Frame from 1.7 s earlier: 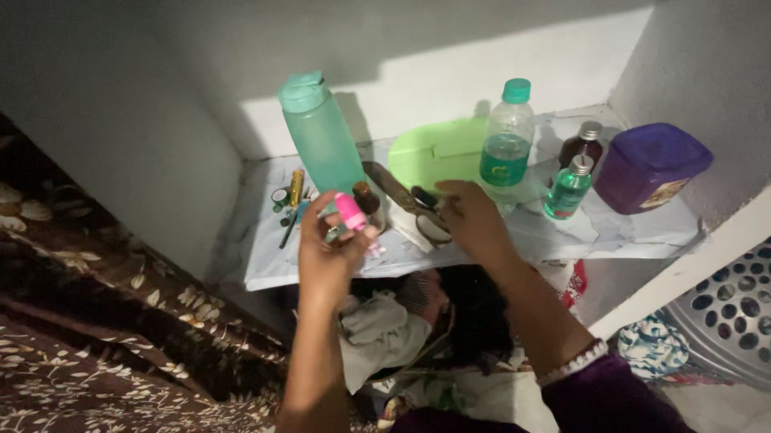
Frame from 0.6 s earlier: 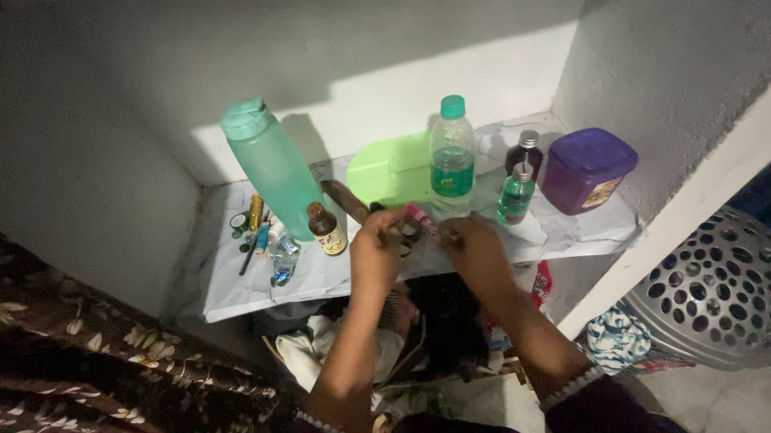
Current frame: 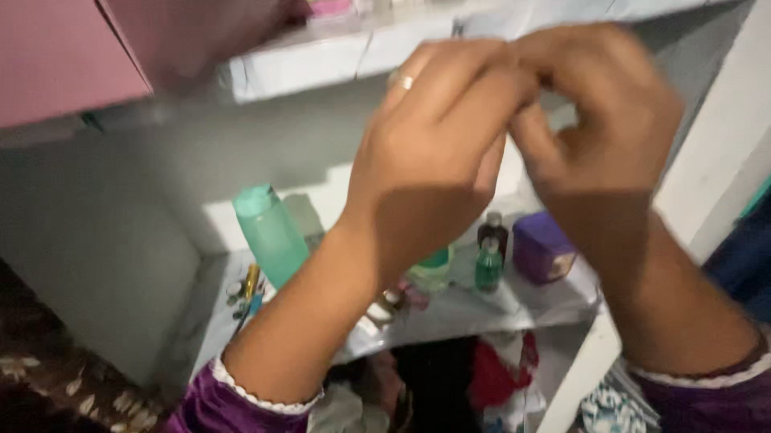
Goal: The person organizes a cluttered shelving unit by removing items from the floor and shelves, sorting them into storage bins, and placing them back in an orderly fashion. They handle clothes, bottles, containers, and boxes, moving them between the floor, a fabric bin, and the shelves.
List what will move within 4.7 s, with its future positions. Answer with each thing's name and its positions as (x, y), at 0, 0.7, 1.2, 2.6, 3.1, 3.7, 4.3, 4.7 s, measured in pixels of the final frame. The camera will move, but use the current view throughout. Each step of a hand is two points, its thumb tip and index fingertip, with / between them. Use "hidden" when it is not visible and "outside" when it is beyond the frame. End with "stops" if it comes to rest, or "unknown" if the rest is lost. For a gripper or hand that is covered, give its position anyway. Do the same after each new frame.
Fanta bottle with blue cap: hidden outside outside (355, 199) (197, 331) (186, 243) (199, 239) (83, 196)
left hand: (498, 113)/(518, 93) outside outside (382, 277)/(313, 148) (234, 373)/(190, 326) (214, 258)/(171, 241) (209, 252)/(189, 251) (133, 226)/(140, 225)
right hand: (519, 92)/(519, 67) (534, 11)/(539, 8) (527, 18)/(527, 23) (408, 309)/(404, 217) (248, 400)/(254, 328) (234, 275)/(232, 250) (249, 273)/(244, 248) (351, 127)/(348, 134)

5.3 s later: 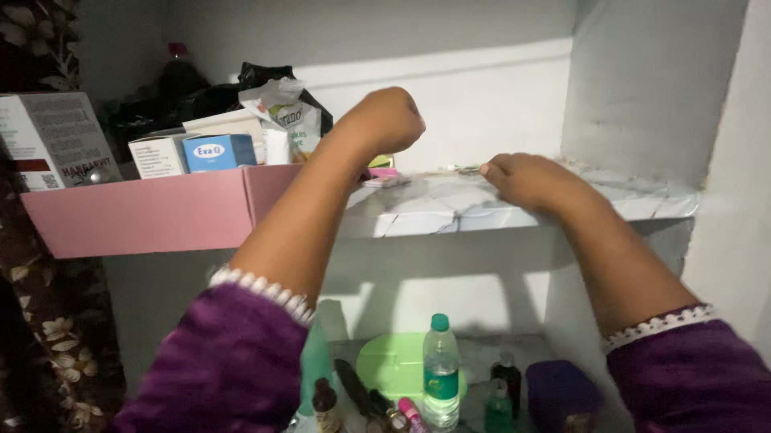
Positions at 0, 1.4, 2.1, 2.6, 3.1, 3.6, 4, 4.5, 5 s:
small clear bottle with black cap: hidden (381, 112) (401, 139) (419, 149) (417, 151) (413, 154) (414, 155) (413, 159) (410, 161)
small pink wrapper: hidden hidden (480, 150) (461, 114) (468, 125) (451, 129) (446, 127) (442, 133) (439, 135)
left hand: (410, 126)/(407, 129) (372, 69)/(365, 81) (419, 107)/(415, 110) (452, 123)/(453, 125) (451, 127)/(453, 129) (439, 132)/(434, 134) (435, 131)/(431, 132) (431, 135)/(427, 136) (429, 138)/(425, 138)
right hand: (483, 170)/(492, 173) (501, 192)/(494, 177) (489, 149)/(483, 141) (475, 114)/(473, 112) (483, 127)/(481, 126) (566, 189)/(580, 194) (518, 165)/(516, 161) (494, 163)/(502, 170) (503, 172)/(503, 172)

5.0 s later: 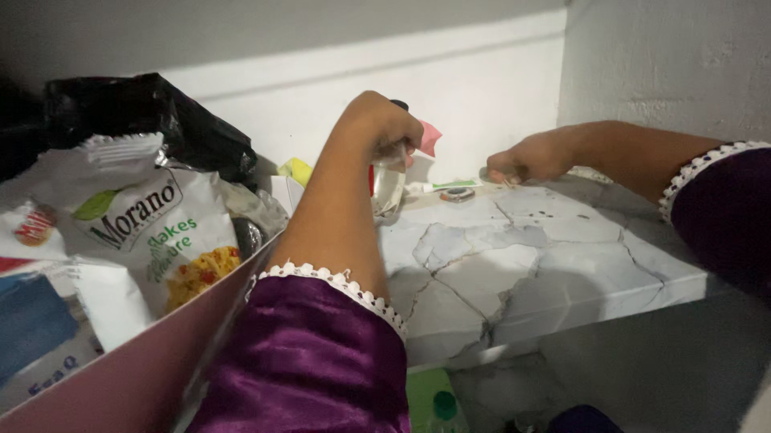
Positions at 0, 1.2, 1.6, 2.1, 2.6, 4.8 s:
small clear bottle with black cap: (388, 178) (383, 181) (375, 178) (360, 145) (342, 157) hidden
small pink wrapper: (428, 138) (415, 139) (396, 149) (386, 105) (366, 113) hidden
small round metal piece: (457, 195) (455, 199) (448, 173) (455, 170) hidden hidden
pale pink printed packet: (366, 219) (366, 219) (366, 219) (366, 219) (366, 219) outside
left hand: (413, 143)/(407, 144) (401, 142)/(404, 143) (391, 139)/(395, 140) (367, 109)/(365, 111) (351, 111)/(344, 113) unknown
right hand: (510, 179)/(509, 179) (446, 203)/(469, 183) (452, 191)/(448, 169) (460, 184)/(462, 175) (453, 182)/(459, 179) (768, 303)/(764, 276)

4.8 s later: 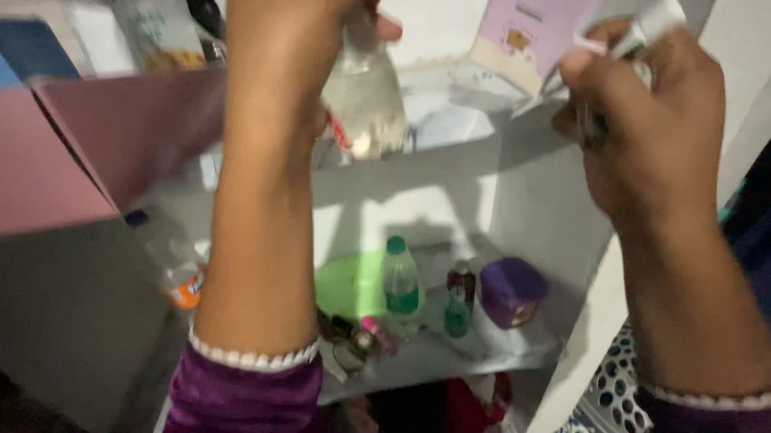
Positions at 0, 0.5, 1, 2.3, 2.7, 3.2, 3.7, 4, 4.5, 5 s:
small clear bottle with black cap: hidden (290, 412) (84, 407) (82, 364) (45, 370) outside stops
small pink wrapper: hidden (305, 336) (100, 355) hidden hidden hidden hidden hidden hidden hidden
small green and white tube: (644, 30) (493, 325) (207, 365) hidden hidden hidden hidden hidden hidden hidden
small round metal piece: (593, 118) (492, 354) (207, 384) hidden hidden hidden hidden hidden hidden hidden
pale pink printed packet: (530, 38) (439, 300) (166, 363) (125, 351) hidden hidden hidden hidden hidden hidden
pink box of medicines: (102, 138) (102, 138) (102, 138) (102, 138) (102, 138) (102, 138) (102, 138) outside outside outside
right hand: (582, 67)/(586, 53) (457, 339)/(460, 329) (170, 388)/(178, 369) (135, 366)/(125, 329) outside outside (255, 23)/(262, 8) outside/(116, 55) outside outside/(18, 23)

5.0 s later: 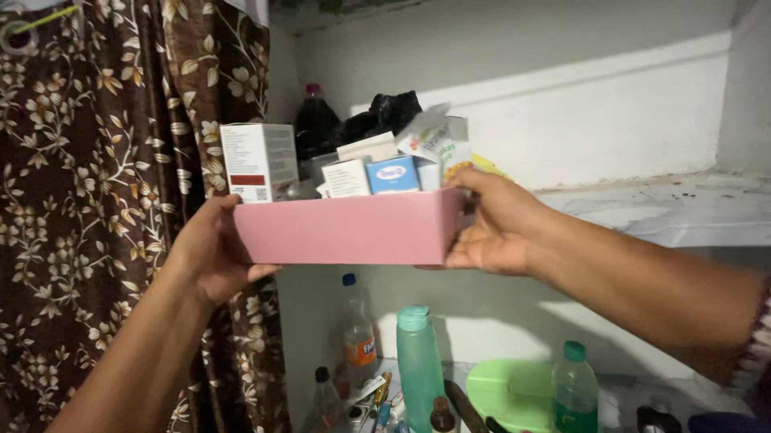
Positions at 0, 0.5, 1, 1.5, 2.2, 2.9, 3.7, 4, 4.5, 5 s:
pink box of medicines: (347, 216) (374, 229) (402, 254) (427, 289) (476, 402) outside outside outside outside hidden
left hand: (234, 195)/(263, 212) (256, 195)/(300, 206) (291, 179)/(323, 183) (304, 185)/(320, 188) (359, 302)/(374, 297) outside outside outside outside outside
right hand: (449, 179)/(440, 196) (518, 180)/(482, 216) (551, 170)/(514, 193) (605, 188)/(577, 194) (726, 264)/(671, 252) outside unknown

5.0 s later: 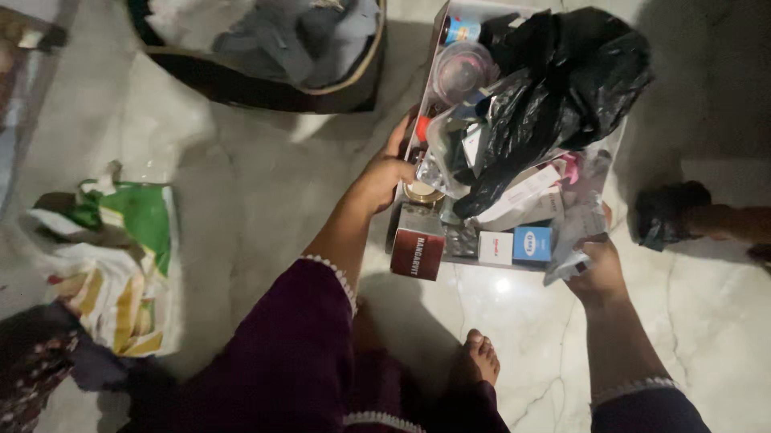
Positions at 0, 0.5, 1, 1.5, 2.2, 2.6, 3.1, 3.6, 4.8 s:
pink box of medicines: (512, 138) (498, 138) (492, 158) outside outside outside outside hidden hidden
left hand: (414, 175)/(413, 115) (419, 154)/(420, 115) (416, 151)/(421, 126) (434, 207)/(456, 168) unknown
right hand: (578, 247)/(584, 206) (543, 214)/(553, 182) (553, 217)/(559, 198) (583, 240)/(593, 209) unknown

